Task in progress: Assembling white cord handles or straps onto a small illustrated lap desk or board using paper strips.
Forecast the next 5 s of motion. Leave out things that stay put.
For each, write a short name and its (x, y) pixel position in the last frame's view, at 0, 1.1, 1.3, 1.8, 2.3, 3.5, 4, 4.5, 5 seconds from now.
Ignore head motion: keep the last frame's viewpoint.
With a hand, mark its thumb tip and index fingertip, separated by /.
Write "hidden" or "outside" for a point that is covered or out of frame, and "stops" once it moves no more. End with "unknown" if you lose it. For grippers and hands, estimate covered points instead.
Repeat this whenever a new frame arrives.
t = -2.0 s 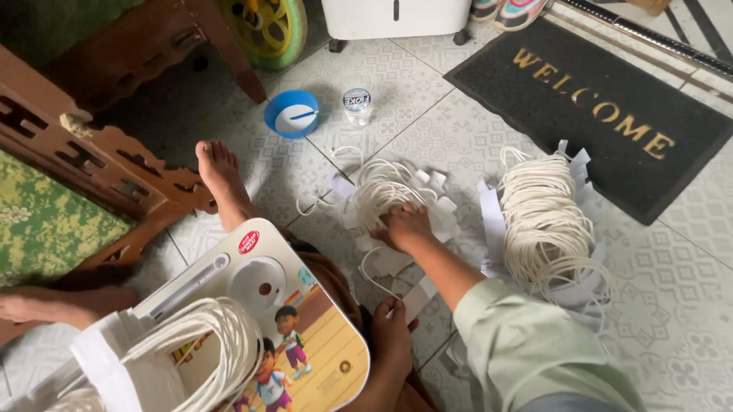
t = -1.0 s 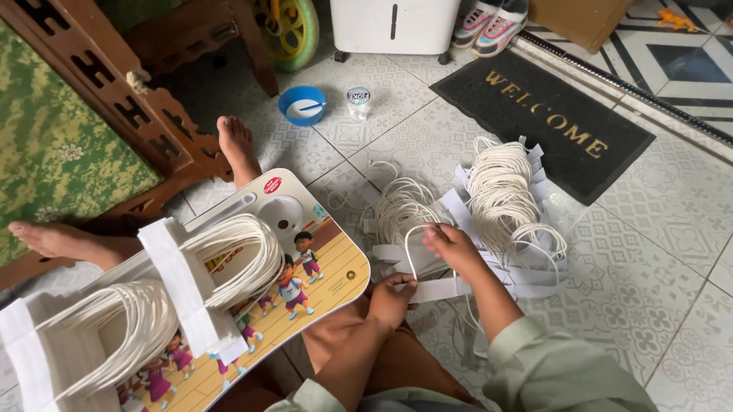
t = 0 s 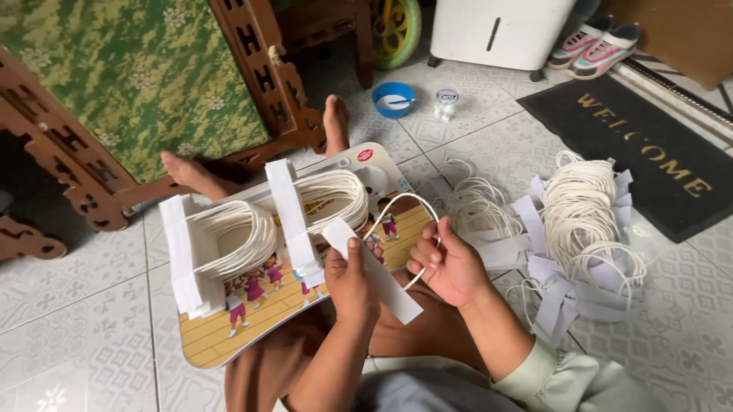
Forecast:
white cord handle with paper strip: (385, 259) (373, 271) (372, 272) (352, 272) (331, 263) (301, 207) (303, 203) hidden hidden
left hand: (352, 238)/(356, 241) (351, 244)/(357, 252) (359, 247)/(363, 256) (328, 241)/(334, 248) (296, 230)/(304, 238) (296, 214)/(271, 200) (293, 207)/(275, 198) (280, 251)/(274, 246) (283, 220)/(285, 231)
right hand: (450, 217)/(430, 235) (392, 232)/(389, 222) (403, 233)/(398, 227) (402, 236)/(395, 238) (401, 246)/(388, 244) (352, 181)/(355, 164) (350, 182)/(356, 174) (356, 168)/(348, 184) (340, 179)/(354, 175)

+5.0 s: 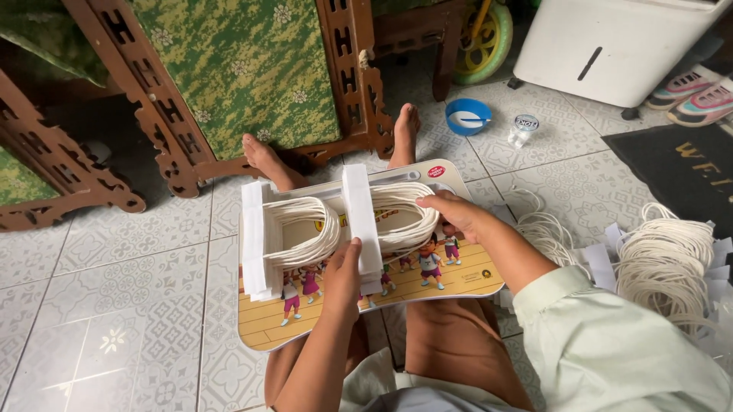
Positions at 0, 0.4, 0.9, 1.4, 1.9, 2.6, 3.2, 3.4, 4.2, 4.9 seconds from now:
stack of white cord handles: (385, 224) (393, 223) (409, 243) (427, 278) (435, 304) (227, 400) (157, 403) (138, 353) (115, 298) (121, 287)
left hand: (359, 235)/(354, 244) (370, 238)/(365, 243) (380, 271)/(371, 264) (368, 309)/(381, 307) (400, 321)/(382, 310) outside/(200, 410) outside/(162, 411) (138, 369)/(142, 367) (120, 300)/(117, 330) (196, 243)/(194, 242)
right hand: (418, 201)/(428, 197) (428, 204)/(437, 196) (446, 231)/(454, 216) (474, 281)/(462, 263) (488, 304)/(475, 284) (291, 364)/(275, 306) (186, 336)/(200, 322) (211, 352)/(214, 337) (209, 373)/(213, 369) (343, 202)/(350, 184)

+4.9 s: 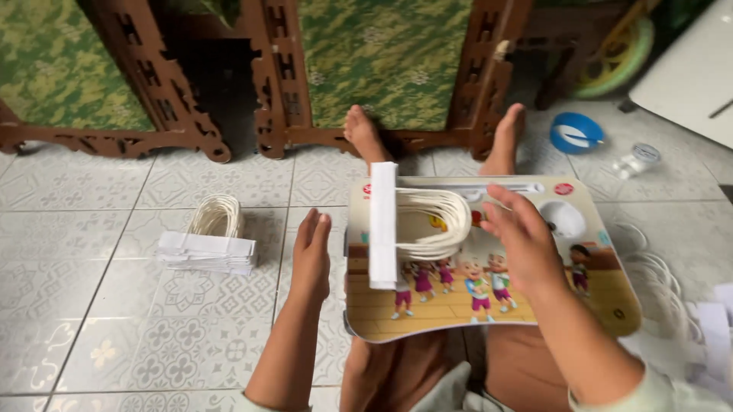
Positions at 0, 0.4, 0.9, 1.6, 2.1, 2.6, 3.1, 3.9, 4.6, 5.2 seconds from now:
stack of white cord handles: (410, 224) (402, 223) (384, 223) (366, 238) (354, 243) (280, 279) (181, 332) (175, 315) (194, 305) (194, 305)
left hand: (323, 214)/(309, 210) (381, 194)/(356, 207) (366, 203)/(348, 212) (344, 224)/(339, 231) (331, 240)/(324, 233) (260, 286)/(256, 279) (162, 339)/(158, 347) (156, 312)/(165, 329) (481, 256)/(482, 232) (682, 368)/(652, 341)
right hand: (491, 205)/(493, 186) (441, 205)/(458, 210) (420, 216)/(433, 214) (400, 227)/(418, 212) (390, 240)/(410, 200) (311, 251)/(325, 215) (296, 276)/(294, 257) (303, 285)/(297, 269) (605, 283)/(596, 269) outside

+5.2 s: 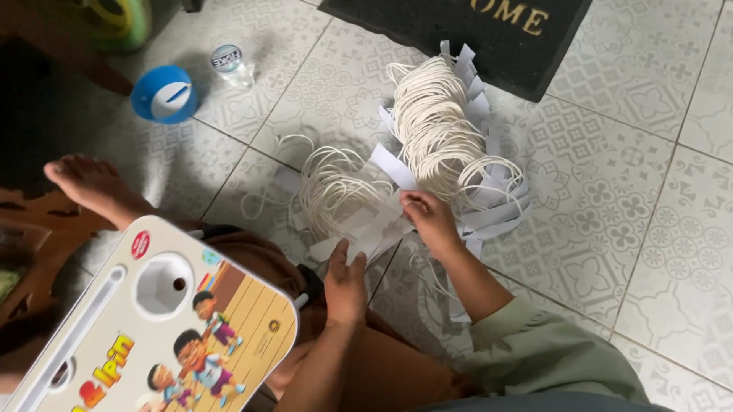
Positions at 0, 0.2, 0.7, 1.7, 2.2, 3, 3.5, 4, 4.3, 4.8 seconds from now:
white cord handle with paper strip: (357, 231) (351, 228) (347, 225) (75, 397) outside outside outside outside outside outside
left hand: (359, 251)/(342, 239) (355, 246)/(335, 240) (360, 244)/(340, 233) outside outside outside outside outside outside outside
right hand: (402, 202)/(403, 196) (385, 204)/(381, 195) (383, 202)/(384, 200) (146, 370)/(159, 360) (50, 389)/(53, 351) (80, 368)/(105, 383) (97, 356)/(118, 376) (111, 377)/(118, 377) (121, 369)/(125, 385) (131, 345)/(130, 365)

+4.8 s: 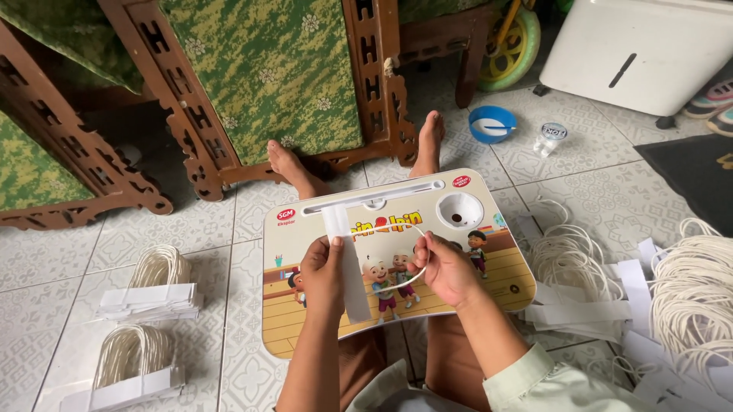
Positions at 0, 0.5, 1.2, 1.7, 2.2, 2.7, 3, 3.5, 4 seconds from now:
white cord handle with paper strip: (364, 262) (370, 248) (374, 249) (369, 249) (363, 249) (367, 255) (381, 257) (359, 257) (307, 268)
left hand: (336, 238)/(343, 242) (348, 245)/(354, 265) (351, 244)/(360, 262) (344, 245)/(354, 262) (339, 247)/(349, 259) (344, 251)/(353, 269) (370, 254)/(368, 275) (347, 286)/(341, 295) (289, 298)/(274, 287)
right hand: (430, 233)/(418, 242) (432, 227)/(422, 247) (390, 268)/(379, 275) (392, 278)/(384, 272) (424, 256)/(412, 250) (433, 244)/(428, 231) (398, 227)/(407, 197) (340, 208)/(345, 204) (283, 231)/(281, 219)

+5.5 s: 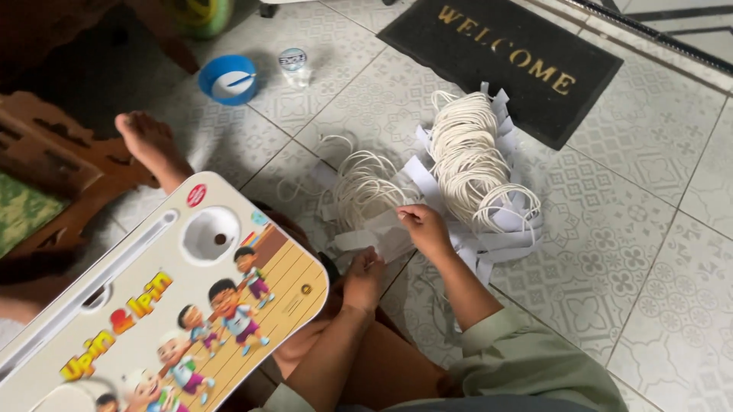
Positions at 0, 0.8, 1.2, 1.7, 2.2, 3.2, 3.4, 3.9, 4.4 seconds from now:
white cord handle with paper strip: (369, 227) (369, 222) (375, 203) (249, 287) (165, 406) outside outside outside outside
left hand: (377, 256)/(370, 249) (383, 233)/(364, 230) (380, 230)/(359, 201) (211, 313)/(220, 303) outside outside outside outside outside
right hand: (400, 215)/(397, 210) (407, 204)/(409, 200) (411, 191)/(412, 189) (313, 272)/(307, 258) outside (162, 366)/(141, 363) (160, 367)/(159, 360) (209, 309)/(201, 321) (211, 312)/(210, 344)

